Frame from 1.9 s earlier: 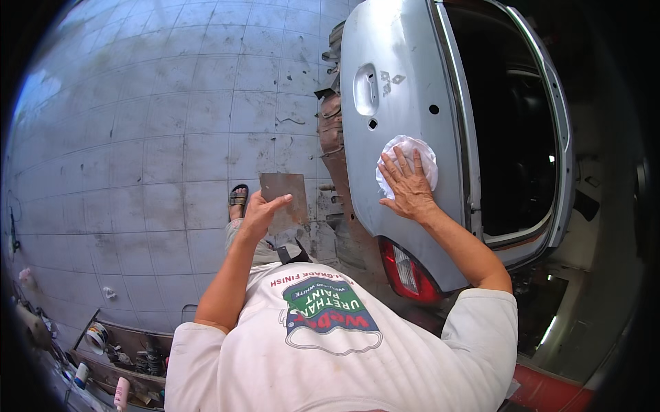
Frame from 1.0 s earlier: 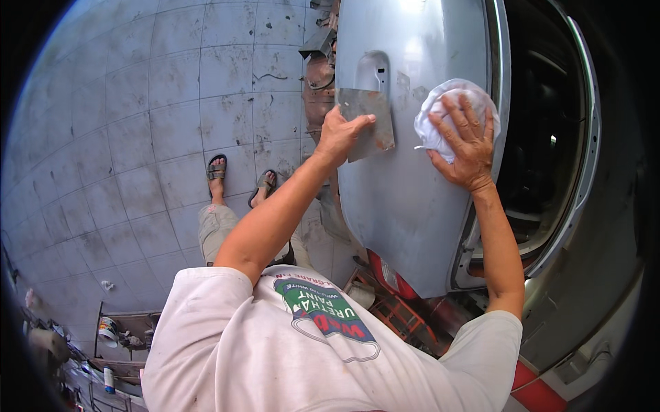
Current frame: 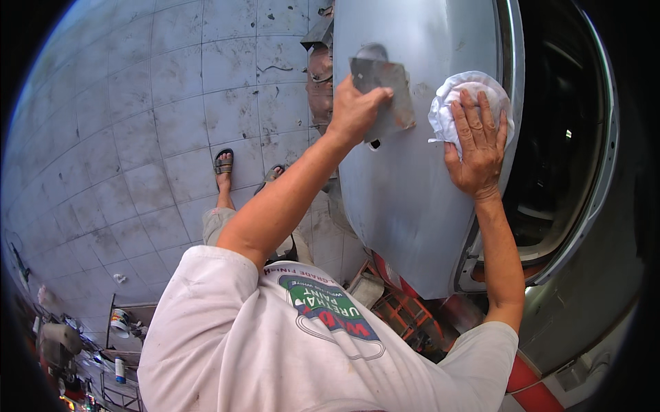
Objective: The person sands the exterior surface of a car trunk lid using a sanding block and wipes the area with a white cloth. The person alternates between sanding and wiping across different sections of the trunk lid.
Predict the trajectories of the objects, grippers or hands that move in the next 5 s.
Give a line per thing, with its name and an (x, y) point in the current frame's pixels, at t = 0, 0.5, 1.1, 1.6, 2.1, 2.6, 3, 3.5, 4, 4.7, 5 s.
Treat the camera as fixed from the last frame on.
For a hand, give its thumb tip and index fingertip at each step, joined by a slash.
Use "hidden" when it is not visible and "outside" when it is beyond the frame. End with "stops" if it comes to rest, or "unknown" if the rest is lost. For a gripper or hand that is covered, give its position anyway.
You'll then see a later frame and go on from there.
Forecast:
flat gray metal scraper: (383, 98) (379, 68) (393, 92) (390, 110) (416, 79) (241, 160) (243, 160) (336, 88) (264, 145) (380, 97) (381, 86)
white cloth: (471, 112) (473, 109) (474, 110) (470, 114) (476, 110) (411, 29) (408, 124) (415, 106) (412, 115) (481, 36) (485, 38)
left hand: (388, 91)/(381, 80) (385, 62)/(376, 55) (398, 91)/(393, 80) (400, 97)/(395, 89) (424, 79)/(414, 66) (242, 151)/(239, 147) (243, 150)/(247, 149) (319, 72)/(336, 82) (270, 141)/(270, 134) (383, 98)/(375, 88) (387, 87)/(377, 73)
right hand: (453, 140)/(451, 103) (455, 140)/(453, 99) (459, 141)/(457, 102) (454, 144)/(457, 103) (455, 141)/(466, 94) (388, 49)/(392, 12) (393, 157)/(389, 113) (392, 138)/(385, 96) (394, 156)/(385, 117) (457, 54)/(462, 14) (460, 51)/(462, 14)

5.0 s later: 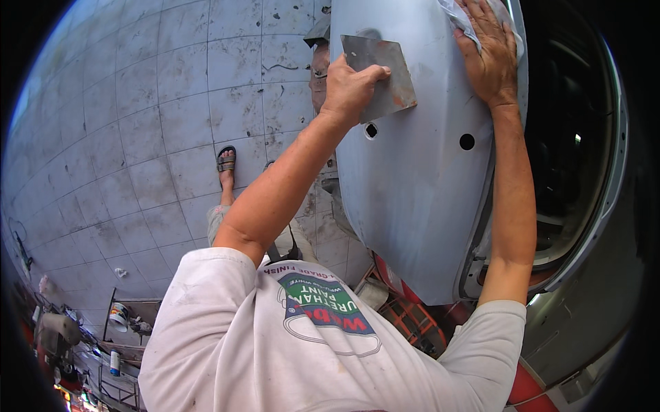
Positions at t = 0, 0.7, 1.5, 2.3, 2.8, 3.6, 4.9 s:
flat gray metal scraper: (378, 77) (376, 72) (375, 74) (390, 99) (413, 67) (302, 171) (336, 120)
white cloth: (482, 21) (482, 23) (483, 23) (481, 25) (485, 24) (394, 111) outside
left hand: (385, 77)/(375, 64) (384, 62)/(376, 56) (381, 66)/(375, 60) (402, 89)/(398, 80) (420, 63)/(413, 55) (301, 161)/(306, 163) (344, 116)/(342, 106)
right hand: (456, 32)/outside (465, 43)/(455, 8) (465, 42)/(457, 7) (459, 43)/(463, 11) (461, 39)/(463, 6) (424, 123)/(416, 110) (463, 9)/outside

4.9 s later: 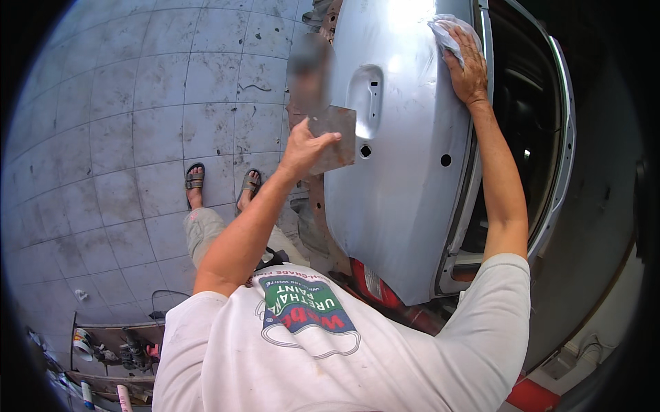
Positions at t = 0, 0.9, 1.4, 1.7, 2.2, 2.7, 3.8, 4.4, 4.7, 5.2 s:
flat gray metal scraper: (328, 139) (373, 121) (400, 99) (365, 114) (370, 120) (395, 98) (367, 109) (348, 107) (270, 161) (206, 192)
white cloth: (456, 39) (457, 51) (458, 47) (456, 45) (453, 41) hidden (452, 41) (447, 37) (416, 66) (400, 82)
left hand: (337, 136)/(333, 127) (386, 111)/(379, 100) (403, 97)/(397, 86) (369, 107)/(360, 97) (380, 113)/(374, 104) (400, 99)/(395, 88) (378, 97)/(370, 89) (353, 103)/(346, 95) (280, 159)/(275, 151) (208, 188)/(204, 182)

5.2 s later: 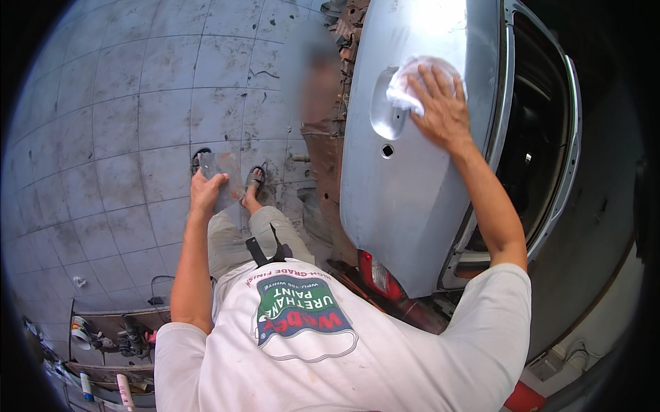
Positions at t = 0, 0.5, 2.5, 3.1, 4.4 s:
flat gray metal scraper: (221, 179) (263, 161) (395, 110) (404, 103) (388, 105)
white cloth: (425, 87) (426, 212) (464, 169) stops
left hand: (223, 175)/(219, 169) (270, 159)/(270, 154) (406, 102)/(398, 94) (409, 101)/(403, 95) (398, 94)/(391, 88)
right hand: (413, 110)/(412, 77) (411, 236)/(416, 206) (443, 188)/(460, 160) stops

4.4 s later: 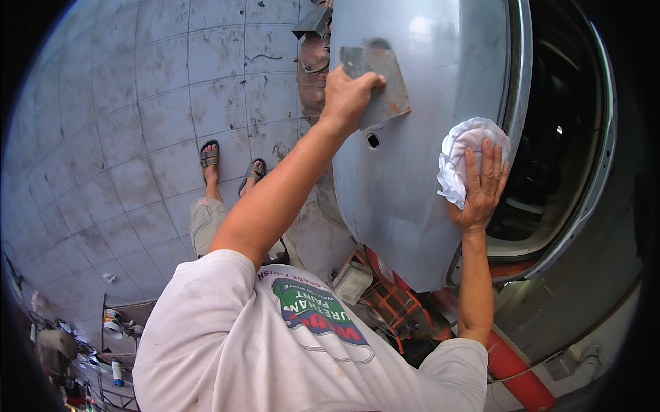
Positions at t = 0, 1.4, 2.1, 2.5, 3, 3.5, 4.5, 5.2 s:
flat gray metal scraper: (374, 87) (265, 234) (210, 197) (144, 93) (149, 21) outside outside (165, 20)
white cloth: (473, 160) (412, 254) (443, 129) (447, 107) outside (440, 12) outside outside
left hand: (384, 72)/(377, 65) (268, 233)/(266, 225) (213, 194)/(211, 186) (151, 91)/(152, 83) (157, 14)/(158, 13) outside outside (166, 18)/(168, 20)
right hand: (447, 181)/(468, 148) (389, 264)/(398, 249) (403, 139)/(445, 108) (408, 114)/(458, 85) outside (412, 24)/outside outside (383, 14)/outside

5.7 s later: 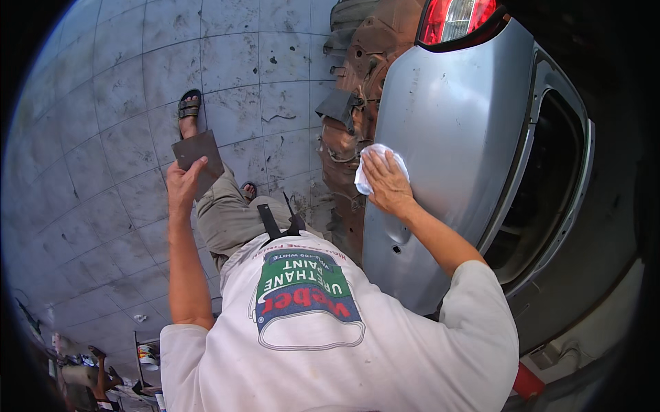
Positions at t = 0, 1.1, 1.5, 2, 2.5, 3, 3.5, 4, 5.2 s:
flat gray metal scraper: (198, 162) (396, 98) (392, 100) (397, 76) (396, 81) (393, 89) (435, 94) (322, 99) (295, 122)
white cloth: (381, 171) (507, 132) (506, 133) (506, 134) (505, 134) (505, 135) (494, 114) (444, 61) (471, 57)
left hand: (205, 157)/(203, 154) (401, 103)/(392, 92) (398, 98)/(392, 91) (400, 77)/(394, 71) (400, 78)/(394, 71) (401, 82)/(395, 76) (437, 96)/(431, 88) (332, 95)/(326, 90) (303, 123)/(300, 116)
right hand: (375, 190)/(369, 159) (494, 146)/(511, 115) unknown

